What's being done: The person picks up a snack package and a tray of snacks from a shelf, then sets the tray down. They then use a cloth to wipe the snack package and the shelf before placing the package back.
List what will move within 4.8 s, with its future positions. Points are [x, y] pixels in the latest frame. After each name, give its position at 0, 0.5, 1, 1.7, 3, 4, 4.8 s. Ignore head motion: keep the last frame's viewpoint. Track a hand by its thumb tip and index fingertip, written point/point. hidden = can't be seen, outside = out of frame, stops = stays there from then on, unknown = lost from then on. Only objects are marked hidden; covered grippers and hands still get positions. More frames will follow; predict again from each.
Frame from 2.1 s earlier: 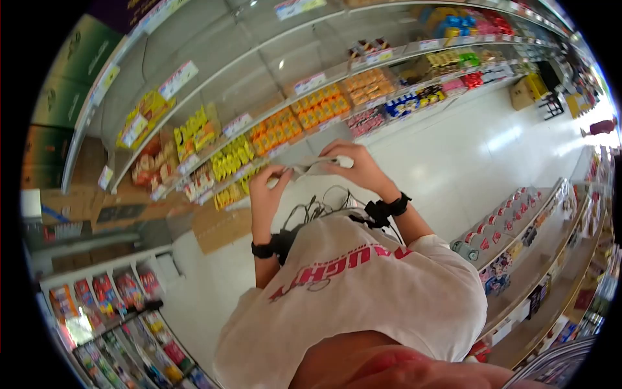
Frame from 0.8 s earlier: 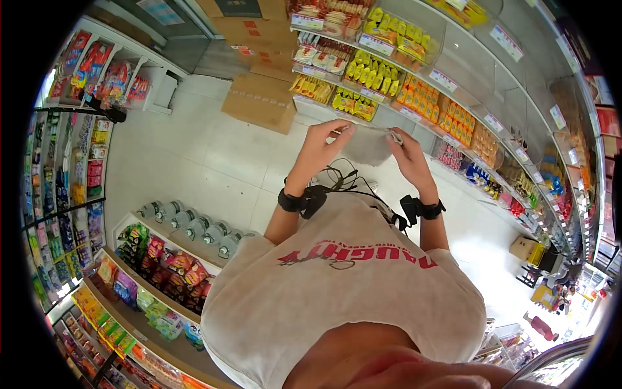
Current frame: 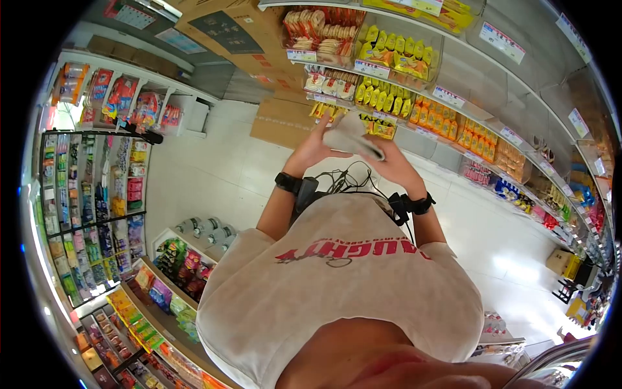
grey cleaning cloth: [350, 137] [358, 133] [372, 124] [437, 187] hidden hidden hidden
left hand: [334, 118]/[351, 127] [342, 134]/[351, 125] [216, 83]/[222, 74] [135, 164]/[117, 154] [159, 153]/[148, 149] [160, 145]/[151, 140] [163, 154]/[152, 151]
right hand: [361, 153]/[359, 138] [364, 127]/[365, 119] [375, 122]/[381, 118] [441, 189]/[439, 188] [340, 143]/[347, 144] [342, 145]/[349, 146] [368, 155]/[374, 158]

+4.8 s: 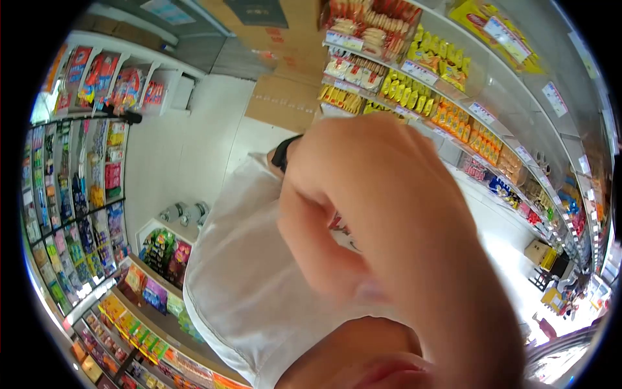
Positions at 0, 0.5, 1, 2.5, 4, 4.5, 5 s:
grey cleaning cloth: hidden [433, 216] [431, 208] [373, 115] [356, 97] [352, 105] [351, 142]
clear plastic tray of rice cracker packs: [355, 71] [355, 71] [355, 71] [355, 71] [352, 77] [345, 77] [344, 92]
white and red rice cracker package: hidden hidden hidden [371, 80] [371, 80] [364, 87] [360, 121]
left hand: [423, 287]/[419, 294] [430, 317]/[436, 326] [348, 121]/[332, 114] [294, 50]/[297, 56] [327, 70]/[329, 65] [316, 78]/[320, 77] [305, 120]/[309, 111]
right hand: [392, 152]/[394, 154] [425, 207]/[424, 210] [435, 208]/[430, 209] [373, 105]/[368, 110] [363, 86]/[357, 85] [359, 94]/[354, 92] [357, 129]/[349, 126]

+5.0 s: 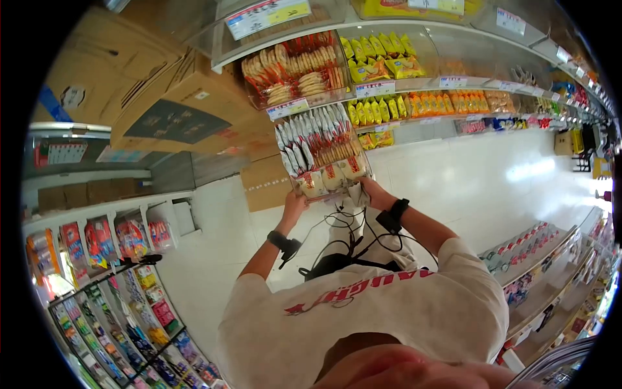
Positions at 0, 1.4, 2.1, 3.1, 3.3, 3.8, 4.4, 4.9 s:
grey cleaning cloth: [357, 194] [515, 183] [521, 155] [528, 144] [530, 144] [520, 127] [499, 86] [500, 83]
clear plastic tray of rice cracker packs: [321, 151] [507, 113] [498, 88] [500, 85] [500, 85] [490, 78] [472, 57] [472, 54]
white and red rice cracker package: [353, 168] [528, 152] [527, 118] [531, 106] [534, 104] [529, 90] [509, 56] [508, 54]
left hand: [305, 198]/[303, 186] [483, 161]/[473, 147] [486, 131]/[473, 121] [484, 113]/[474, 112] [488, 114]/[478, 109] [483, 99]/[474, 99] [459, 56]/[452, 61] [457, 53]/[449, 56]
right hand: [355, 178]/[346, 180] [521, 162]/[513, 165] [522, 134]/[513, 133] [527, 122]/[520, 124] [529, 121]/[522, 121] [521, 106]/[512, 105] [499, 65]/[487, 64] [501, 61]/[488, 60]

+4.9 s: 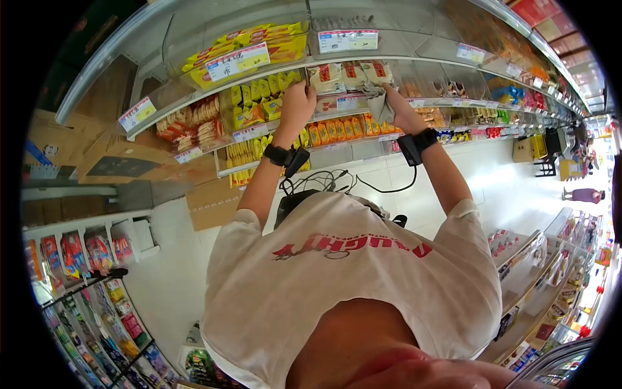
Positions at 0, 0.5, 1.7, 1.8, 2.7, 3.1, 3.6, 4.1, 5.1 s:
grey cleaning cloth: [379, 105] [375, 94] [380, 136] [384, 143] [379, 78] [421, 105] [413, 125] [410, 138] [404, 127]
white and red rice cracker package: [377, 72] [374, 67] [372, 74] [372, 74] [372, 70] [382, 77] [404, 122] [371, 129] [387, 130]
left hand: [313, 88]/[309, 92] [310, 78]/[305, 82] [315, 98]/[309, 85] [324, 99]/[320, 99] [366, 72]/[368, 63] [378, 72]/[376, 62] [397, 113]/[398, 105] [362, 113]/[361, 107] [383, 140]/[368, 115]
right hand: [380, 81]/[365, 83] [375, 73]/[361, 75] [383, 118]/[377, 119] [393, 131]/[385, 127] [373, 100]/[375, 82] [416, 104]/[419, 94] [404, 129]/[405, 117] [402, 127]/[394, 125] [396, 138]/[402, 112]

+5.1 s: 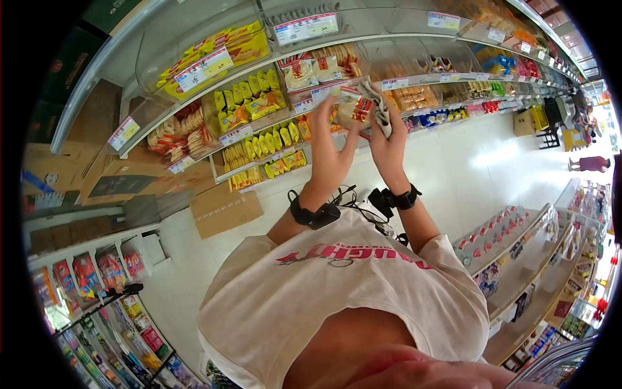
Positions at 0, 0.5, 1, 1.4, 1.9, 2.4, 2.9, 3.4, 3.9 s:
grey cleaning cloth: [377, 105] [443, 116] [449, 121] [426, 113] [416, 126] [435, 104] [437, 133] [440, 132] [447, 121]
white and red rice cracker package: [354, 109] [450, 142] [449, 131] [435, 121] [428, 100] [436, 120] [431, 128] [441, 107] [437, 103]
left hand: [356, 122]/[334, 98] [450, 137]/[443, 129] [424, 116]/[410, 103] [435, 120]/[420, 103] [398, 94]/[397, 70] [413, 110]/[406, 95] [409, 104]/[398, 98] [424, 101]/[414, 93] [419, 104]/[409, 92]
right hand: [371, 118]/[372, 90] [447, 115]/[430, 112] [440, 124]/[441, 108] [423, 115]/[416, 91] [412, 140]/[411, 111] [433, 105]/[422, 99] [433, 124]/[424, 112] [435, 119]/[430, 120] [450, 117]/[445, 111]

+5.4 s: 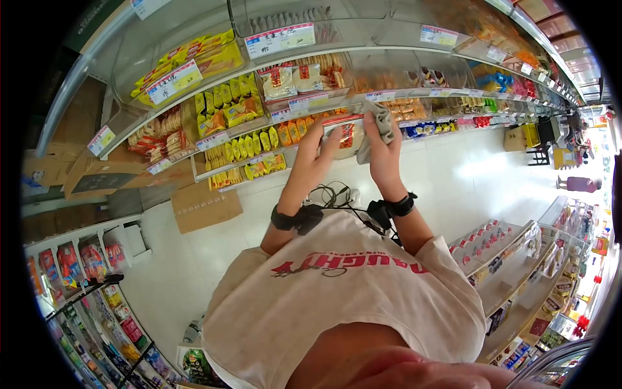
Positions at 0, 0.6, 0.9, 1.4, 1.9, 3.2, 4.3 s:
grey cleaning cloth: [375, 128] [442, 138] [454, 141] [428, 111] [431, 136] [398, 136] [393, 130]
white and red rice cracker package: [343, 134] [428, 130] [442, 130] [426, 124] [415, 131] [381, 149] [370, 108]
left hand: [341, 130]/[345, 119] [438, 131]/[433, 124] [445, 125]/[437, 116] [441, 127]/[429, 120] [415, 112]/[403, 100] [383, 135]/[378, 129] [368, 105]/[357, 94]
right hand: [369, 115]/[365, 114] [443, 128]/[435, 128] [453, 135]/[447, 127] [428, 129]/[422, 114] [424, 128]/[417, 122] [388, 127]/[382, 123] [386, 119]/[381, 121]

